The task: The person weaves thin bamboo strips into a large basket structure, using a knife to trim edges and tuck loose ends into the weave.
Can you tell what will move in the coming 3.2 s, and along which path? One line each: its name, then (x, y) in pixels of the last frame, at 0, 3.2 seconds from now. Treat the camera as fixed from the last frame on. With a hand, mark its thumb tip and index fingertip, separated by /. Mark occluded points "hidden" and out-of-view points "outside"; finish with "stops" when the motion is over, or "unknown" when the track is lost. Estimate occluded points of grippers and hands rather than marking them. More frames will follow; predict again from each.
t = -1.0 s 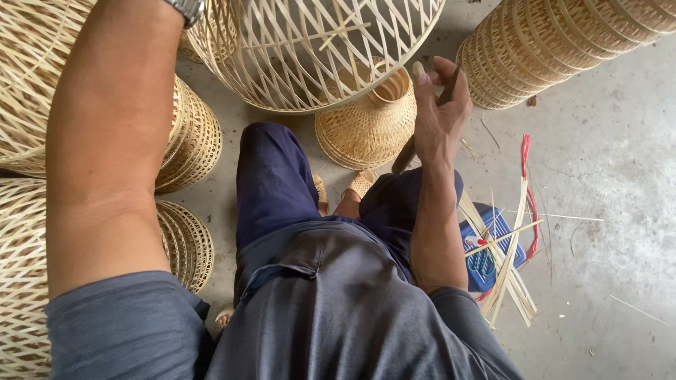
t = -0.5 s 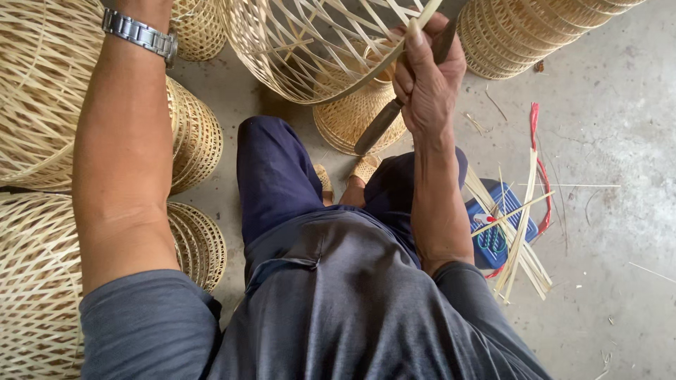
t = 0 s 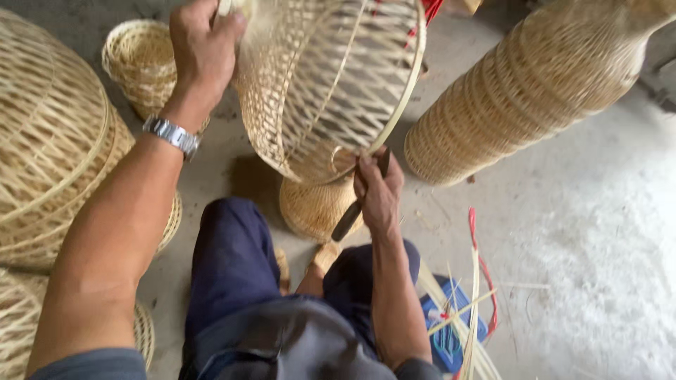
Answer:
large open-weave bamboo basket: (327, 84) (308, 78)
dark-bladed knife: (361, 196) (370, 173)
left hand: (242, 19)/(237, 38) outside/(231, 3)
right hand: (367, 154)/(360, 156) (388, 128)/(370, 125)

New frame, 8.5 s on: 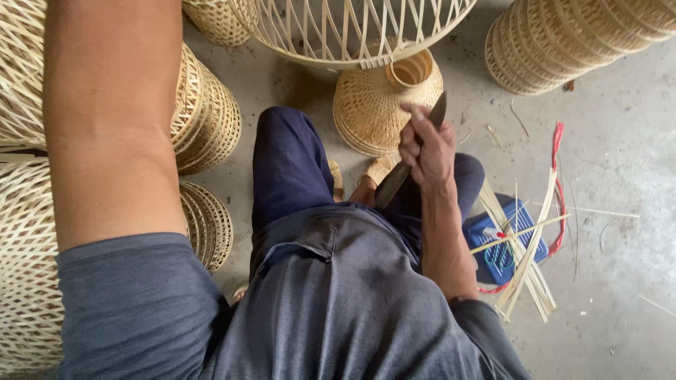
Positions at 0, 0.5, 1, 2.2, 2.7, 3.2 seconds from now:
large open-weave bamboo basket: hidden (354, 42) outside outside outside outside
dark-bladed knife: (410, 153) (400, 137) (409, 143) (401, 128) (431, 127) (462, 126)
right hand: (418, 114)/(403, 109) (428, 81)/(417, 76) (437, 93)/(432, 94) (413, 83)/(406, 90) (331, 162)/(341, 165) (504, 60)/(464, 54)

